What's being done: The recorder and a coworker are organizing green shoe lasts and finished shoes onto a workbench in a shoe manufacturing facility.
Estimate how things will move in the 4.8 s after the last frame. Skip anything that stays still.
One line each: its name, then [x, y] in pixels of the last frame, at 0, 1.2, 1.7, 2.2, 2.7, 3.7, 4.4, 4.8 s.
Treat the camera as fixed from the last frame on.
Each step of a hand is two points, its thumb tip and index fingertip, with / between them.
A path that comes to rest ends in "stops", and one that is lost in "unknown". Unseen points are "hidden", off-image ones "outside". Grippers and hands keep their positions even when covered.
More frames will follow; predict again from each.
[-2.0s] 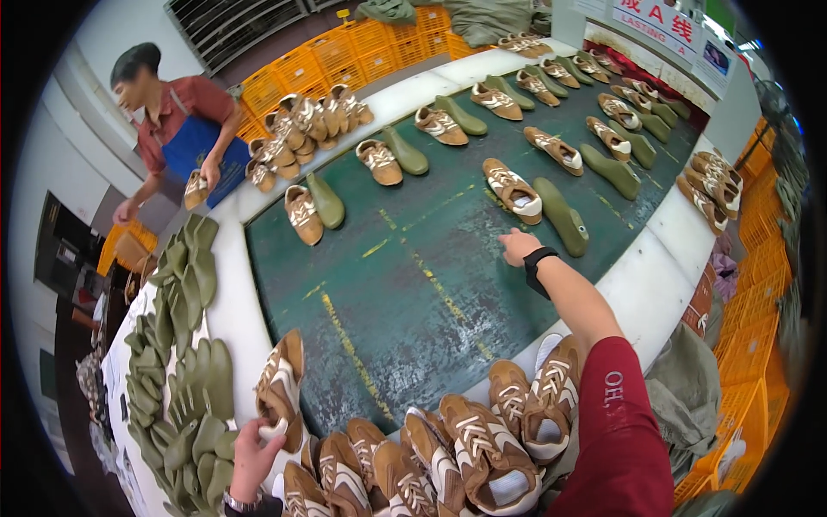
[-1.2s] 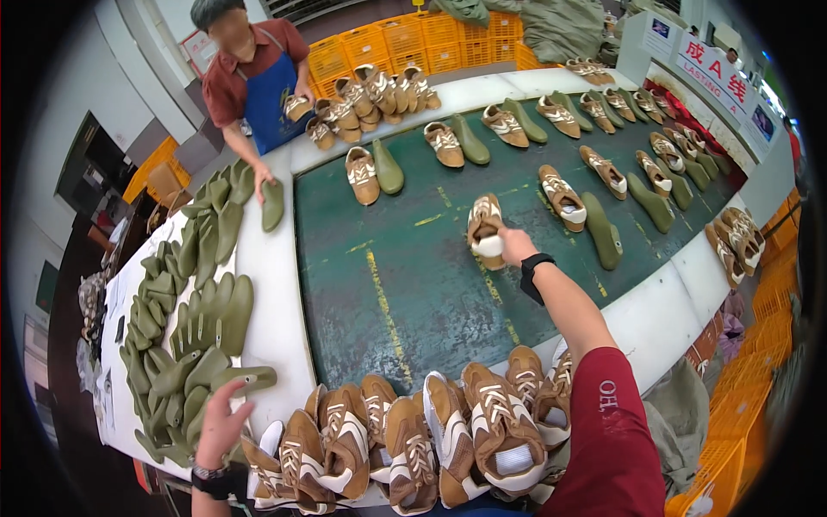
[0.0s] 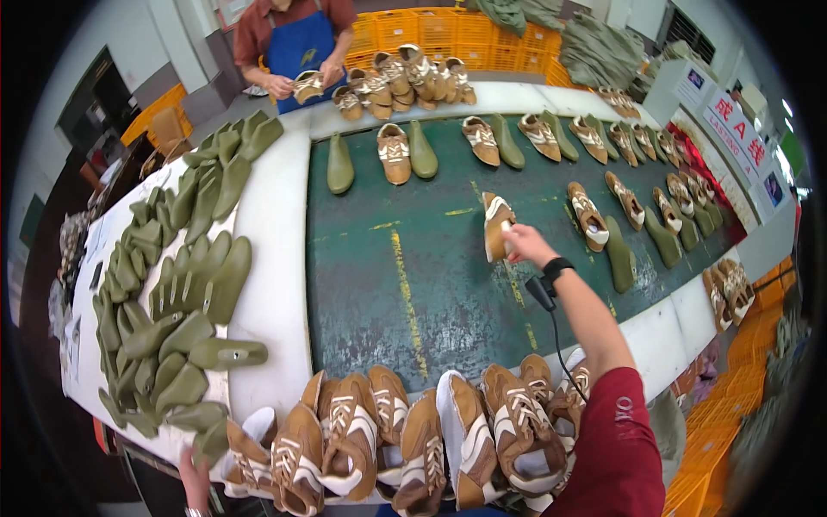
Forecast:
brown and white sneaker: [498, 226] [353, 324] [260, 215] stops
green shoe last: [227, 353] [227, 353] [227, 353] [257, 356] [288, 351] [520, 262] [621, 256] [621, 256]
brown and white sneaker: hidden hidden hidden hidden hidden [623, 363] [623, 363] [574, 371]
left hand: [202, 462]/[191, 450] [178, 340]/[208, 358] [201, 396]/[197, 383] [259, 469]/[242, 440] [286, 463]/[256, 429] [277, 462]/[255, 428] [277, 471]/[253, 431] [270, 458]/[238, 424]
right hand: [502, 232]/[504, 240] [323, 349]/[329, 374] [271, 293]/[261, 261] [294, 360]/[300, 347] [320, 352]/[324, 339] [523, 291]/[533, 287] [578, 283]/[576, 275] [515, 375]/[525, 336]

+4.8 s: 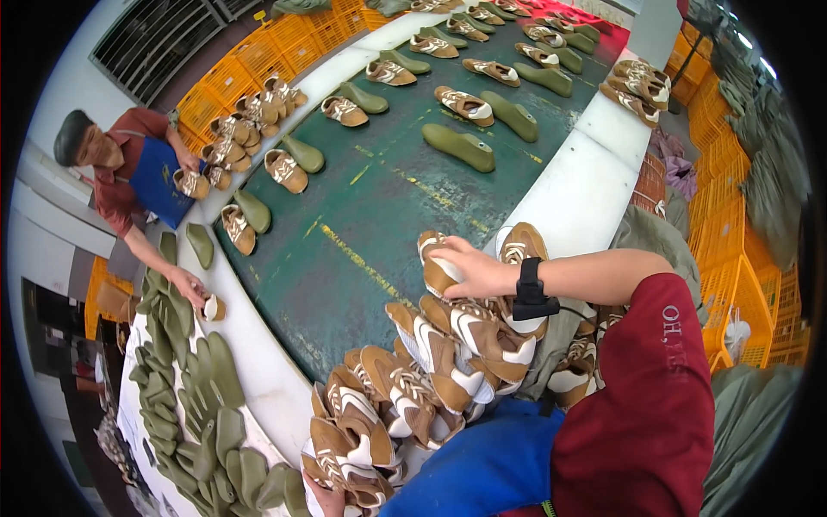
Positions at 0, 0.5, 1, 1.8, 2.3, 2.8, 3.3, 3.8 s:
brown and white sneaker: [439, 262] [479, 181] [442, 149] [422, 128] stops
green shoe last: [295, 494] [295, 494] [295, 494] [295, 494] [295, 494] [293, 492] [251, 495] [344, 309]
green shoe last: [271, 487] [271, 487] [271, 487] [271, 487] [271, 487] [271, 487] [271, 487] [286, 471]
left hand: [341, 478]/[301, 467] [344, 469]/[309, 458] [339, 475]/[309, 462] [347, 462]/[307, 456] [313, 496]/[286, 491] [308, 502]/[304, 492] [290, 508]/[274, 482] [291, 492]/[271, 485]
right hand: [445, 290]/[432, 254] [537, 156]/[506, 154] [477, 170]/[467, 163] [442, 184]/[427, 177] [317, 423]/[299, 419] [300, 466]/[290, 459] [261, 485]/[269, 488] [380, 299]/[375, 284]

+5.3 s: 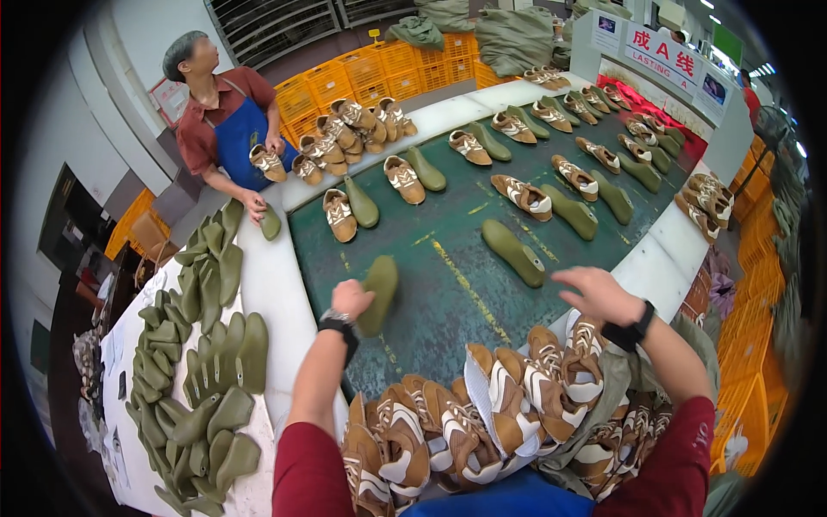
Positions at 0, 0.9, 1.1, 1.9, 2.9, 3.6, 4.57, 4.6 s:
green shoe last: [377, 293] [416, 298] stops
brown and white sneaker: [498, 398] [498, 398] [492, 404] [473, 243] [465, 215] stops
brown and white sneaker: [318, 487] [318, 487] [318, 487] [296, 457] [242, 435] [255, 385] [398, 260] [398, 260]
green shoe last: [253, 352] [253, 352] [253, 352] [253, 352] [253, 352] hidden [278, 339] [287, 336]
left hand: [372, 294]/[357, 295] [269, 422]/[262, 393] [326, 484]/[314, 457] [303, 499]/[274, 472] [271, 477]/[241, 464] [266, 492]/[243, 464] [288, 356]/[275, 334] [298, 352]/[287, 329]
right hand: [566, 297]/[559, 280] [530, 438]/[538, 409] [519, 438]/[520, 428] [481, 253]/[482, 251] [322, 410]/[319, 400] [293, 419]/[287, 401] [365, 342]/[360, 331] [366, 344]/[361, 332]

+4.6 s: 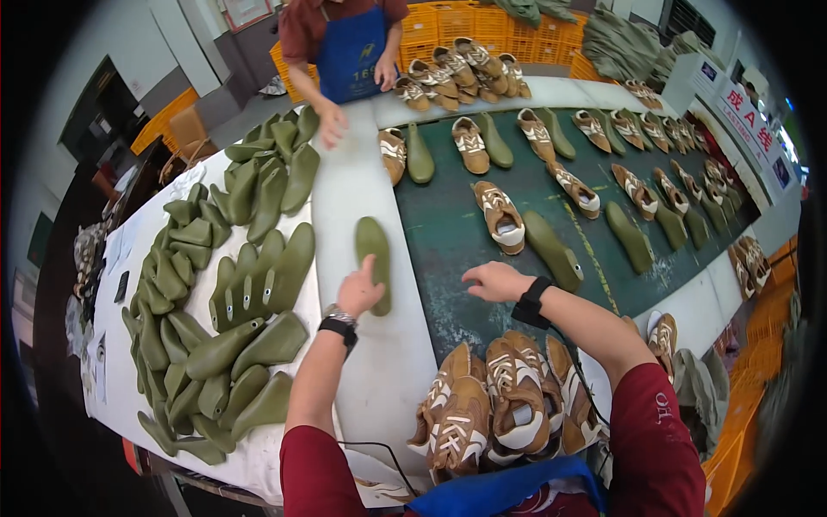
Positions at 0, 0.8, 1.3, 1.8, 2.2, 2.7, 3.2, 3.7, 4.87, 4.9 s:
green shoe last: [373, 264] [465, 274] [470, 272] [489, 275] stops
green shoe last: [292, 266] [289, 270] [352, 279] [374, 308] stops
brown and white sneaker: [377, 489] [377, 489] [377, 489] [377, 489] [377, 489] [379, 456] [355, 488] [358, 482] [437, 219] [435, 219]
left hand: [379, 285]/[370, 256] [281, 294]/[264, 291] [354, 301]/[336, 299] [379, 348]/[360, 316] outside/[335, 488] [358, 487]/[337, 481] outside [289, 479]/[289, 454] [285, 420]/[263, 391] [284, 426]/[261, 394]
right hand: [473, 293]/[466, 279] [479, 307]/[472, 297] [480, 303]/[469, 292] [616, 330]/[600, 306] [580, 510]/[568, 497] [513, 507]/[497, 499] [416, 507]/[402, 489] outside [418, 267]/[411, 255] [409, 272]/[401, 262]

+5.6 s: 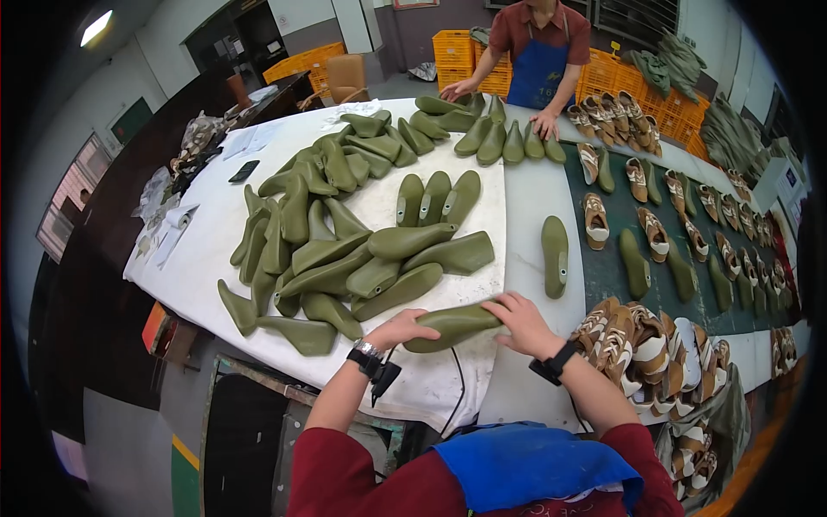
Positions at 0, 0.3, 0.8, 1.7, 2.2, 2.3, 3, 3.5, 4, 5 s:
green shoe last: [452, 326] [480, 346] [520, 326] [500, 307] [529, 301] [531, 301] [533, 308] stops
green shoe last: [410, 240] [408, 239] [409, 235] [522, 180] stops
green shoe last: [452, 253] [452, 253] [452, 253] [452, 253] [456, 268] [463, 273] [465, 309] [476, 313] stops
brown and white sneaker: hidden hidden hidden hidden hidden hidden [674, 358] [665, 347] [663, 373] [676, 375]
left hand: [436, 334]/[436, 326] [418, 266]/[412, 249] [386, 235]/[379, 227] [492, 271]/[485, 266] [475, 278]/[488, 251] [479, 280]/[496, 254] [444, 338]/[437, 325] [573, 364]/[583, 327] [603, 361]/[604, 333] [616, 324]/[600, 297]
right hand: [499, 336]/[487, 305] [503, 377]/[520, 369] [527, 358]/[545, 355] [506, 357]/[520, 324] [520, 340]/[536, 316] [517, 338]/[533, 313] [527, 352]/[538, 324] [655, 366]/[673, 351] [650, 397]/[651, 381] [666, 403]/[673, 384]

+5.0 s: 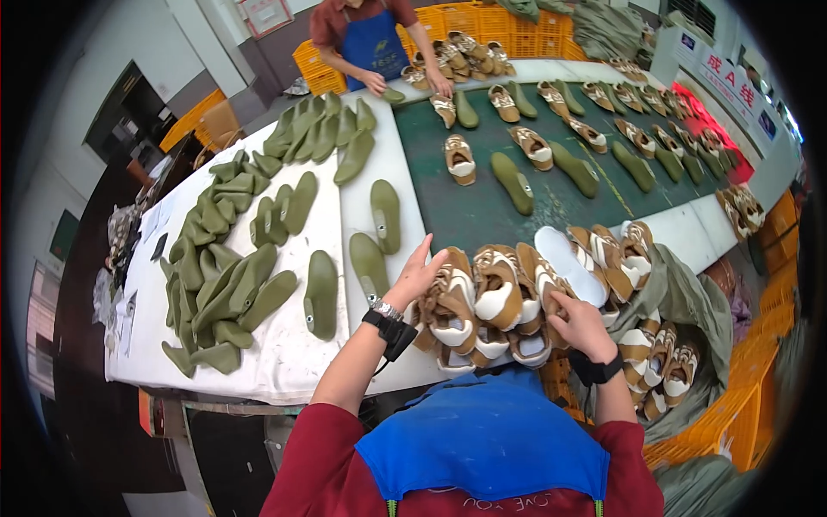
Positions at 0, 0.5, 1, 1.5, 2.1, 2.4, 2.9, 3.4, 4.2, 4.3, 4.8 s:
green shoe last: [385, 216] [385, 216] [385, 216] [382, 204] [436, 203] [426, 200] [420, 206] stops
green shoe last: [370, 268] [370, 268] [370, 268] [370, 268] [370, 268] [370, 268] [341, 255] [284, 247] stops
green shoe last: [320, 293] [320, 293] [316, 291] [323, 288] [324, 289] [324, 291] [324, 292] [325, 291] [303, 277] [303, 277] [316, 278]
brown and white sneaker: [543, 287] [534, 302] hidden hidden hidden hidden hidden hidden hidden hidden hidden
brown and white sneaker: [451, 297] [451, 297] [451, 297] [451, 297] [451, 297] [451, 297] [451, 297] [460, 293] [373, 310] [382, 307] [426, 189]
left hand: [444, 257]/[427, 237] [282, 299]/[272, 284] [334, 305]/[325, 290] [330, 312]/[327, 300] [327, 314]/[324, 303] [328, 314]/[324, 302] [328, 310]/[324, 298] [328, 309]/[323, 294] [326, 261]/[345, 258] [331, 265]/[348, 265] [335, 307]/[327, 293]
right hand: [553, 320]/[556, 296] [689, 187]/[675, 163] [362, 48]/[338, 47] [387, 233]/[386, 215] [451, 228]/[457, 204] [447, 222]/[446, 205] [358, 309]/[362, 297] [459, 346]/[463, 334] [404, 327]/[393, 322] [395, 323]/[391, 310] [418, 188]/[427, 183]

